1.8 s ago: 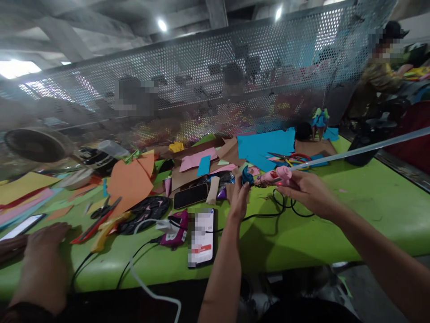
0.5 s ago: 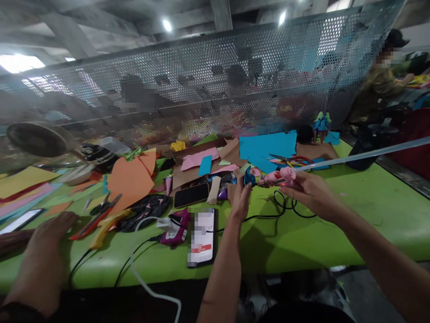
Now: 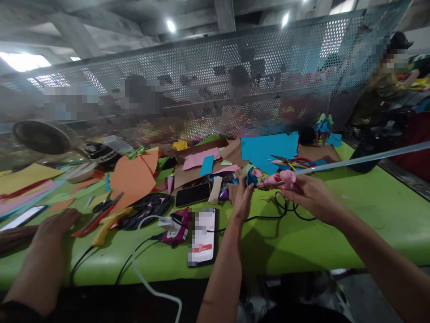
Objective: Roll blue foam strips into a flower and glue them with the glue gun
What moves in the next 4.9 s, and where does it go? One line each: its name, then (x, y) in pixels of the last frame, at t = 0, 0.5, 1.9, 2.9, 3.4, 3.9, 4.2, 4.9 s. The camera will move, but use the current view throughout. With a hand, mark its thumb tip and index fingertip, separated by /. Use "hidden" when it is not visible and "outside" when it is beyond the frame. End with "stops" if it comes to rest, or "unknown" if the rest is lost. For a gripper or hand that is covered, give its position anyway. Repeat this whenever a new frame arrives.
pink hot glue gun: (282, 179) (282, 179) (280, 180) (281, 180) (282, 178) (283, 180) (283, 179) (291, 176)
right hand: (280, 190)/(279, 187) (281, 189)/(279, 187) (280, 190)/(285, 193) (282, 189)/(288, 193) (283, 188)/(283, 187) (282, 189)/(282, 188) (282, 189)/(284, 189) (289, 186)/(292, 192)

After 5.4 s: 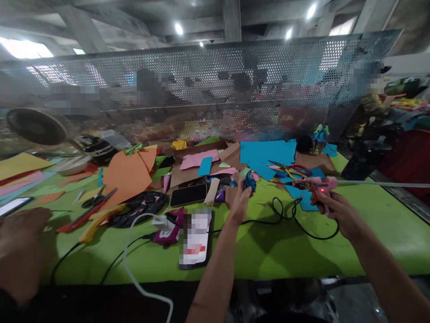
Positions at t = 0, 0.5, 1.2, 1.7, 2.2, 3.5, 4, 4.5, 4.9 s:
pink hot glue gun: (318, 186) (297, 189) (284, 189) (283, 188) (280, 188) (283, 187) (338, 184) (342, 193) (346, 201)
right hand: (316, 194)/(315, 203) (293, 199)/(287, 198) (282, 199)/(276, 195) (282, 199)/(281, 201) (279, 198)/(278, 199) (281, 197)/(279, 196) (329, 188)/(327, 195) unknown

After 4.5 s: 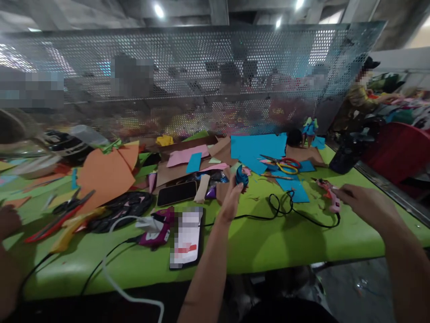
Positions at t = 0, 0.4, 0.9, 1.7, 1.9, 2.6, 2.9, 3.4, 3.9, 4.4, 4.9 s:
pink hot glue gun: (329, 185) (333, 192) stops

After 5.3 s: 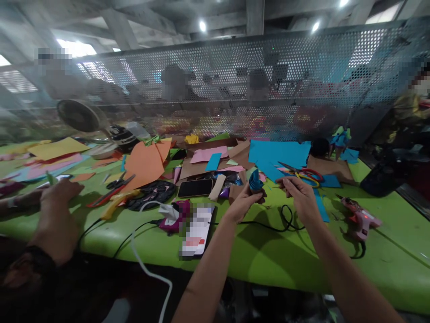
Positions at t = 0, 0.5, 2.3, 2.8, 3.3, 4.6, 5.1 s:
pink hot glue gun: (361, 217) (361, 217) (361, 217) (351, 208) (337, 194) (312, 202) (315, 207)
blue rolled foam flower piece: (255, 182) (259, 181) (269, 192) (273, 199) (275, 204) (273, 206) (272, 207)
left hand: (263, 194)/(261, 184) (264, 198)/(262, 189) (264, 199)/(266, 191) (262, 202)/(269, 196) (265, 203)/(270, 199) (264, 206)/(270, 201) (262, 206)/(270, 200)
right hand: (283, 179)/(277, 182) (265, 192)/(270, 195) (361, 223)/(374, 230) unknown

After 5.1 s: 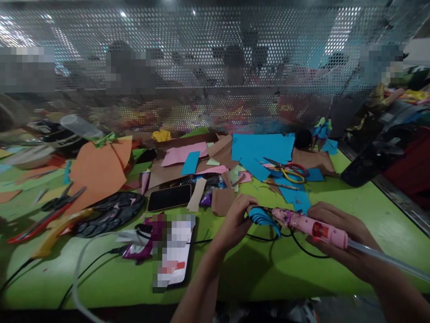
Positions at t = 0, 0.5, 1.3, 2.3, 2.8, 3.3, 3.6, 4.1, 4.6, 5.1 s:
pink hot glue gun: (312, 228) (311, 229) (311, 224) (310, 224) (349, 193) (346, 211) stops
blue rolled foam flower piece: (261, 217) (261, 217) (262, 218) (259, 215) (255, 208) (258, 208) (263, 211) (269, 216) (272, 218) (273, 219)
left hand: (250, 217)/(258, 211) (250, 217)/(259, 211) (251, 217)/(259, 213) (248, 218)/(257, 210) (255, 214)/(255, 201) (260, 213)/(260, 202) (258, 216)/(262, 205) (262, 219)/(270, 208) (266, 219)/(273, 212) (264, 219)/(273, 214)
right hand: (310, 238)/(304, 232) (311, 237)/(307, 234) (309, 234)/(310, 234) (309, 235)/(314, 237) (340, 200)/(330, 202) (347, 213)/(353, 225) (327, 223)/(321, 208) (285, 220)/(281, 214) (287, 219)/(286, 220) (287, 217)/(284, 219)

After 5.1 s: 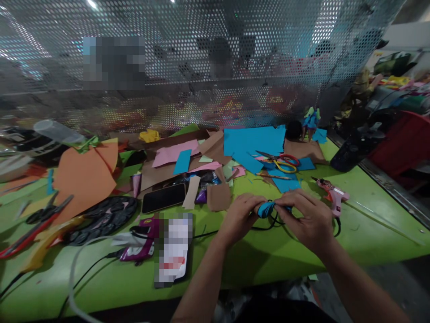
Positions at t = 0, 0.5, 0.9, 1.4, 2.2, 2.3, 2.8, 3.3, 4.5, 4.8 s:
blue rolled foam flower piece: (266, 209) (266, 208) (262, 196) (261, 192) (257, 190) stops
left hand: (259, 210)/(266, 204) (261, 210)/(268, 203) (264, 207)/(262, 200) (262, 205)/(258, 200) (255, 199)/(249, 195) stops
right hand: (279, 205)/(276, 207) (278, 202)/(276, 206) (267, 200)/(267, 184) (270, 196)/(269, 187) (263, 196)/(259, 190) (262, 197)/(258, 190) (260, 199)/(258, 196) (260, 199)/(257, 196) (262, 195)/(258, 195) (263, 195)/(258, 195)

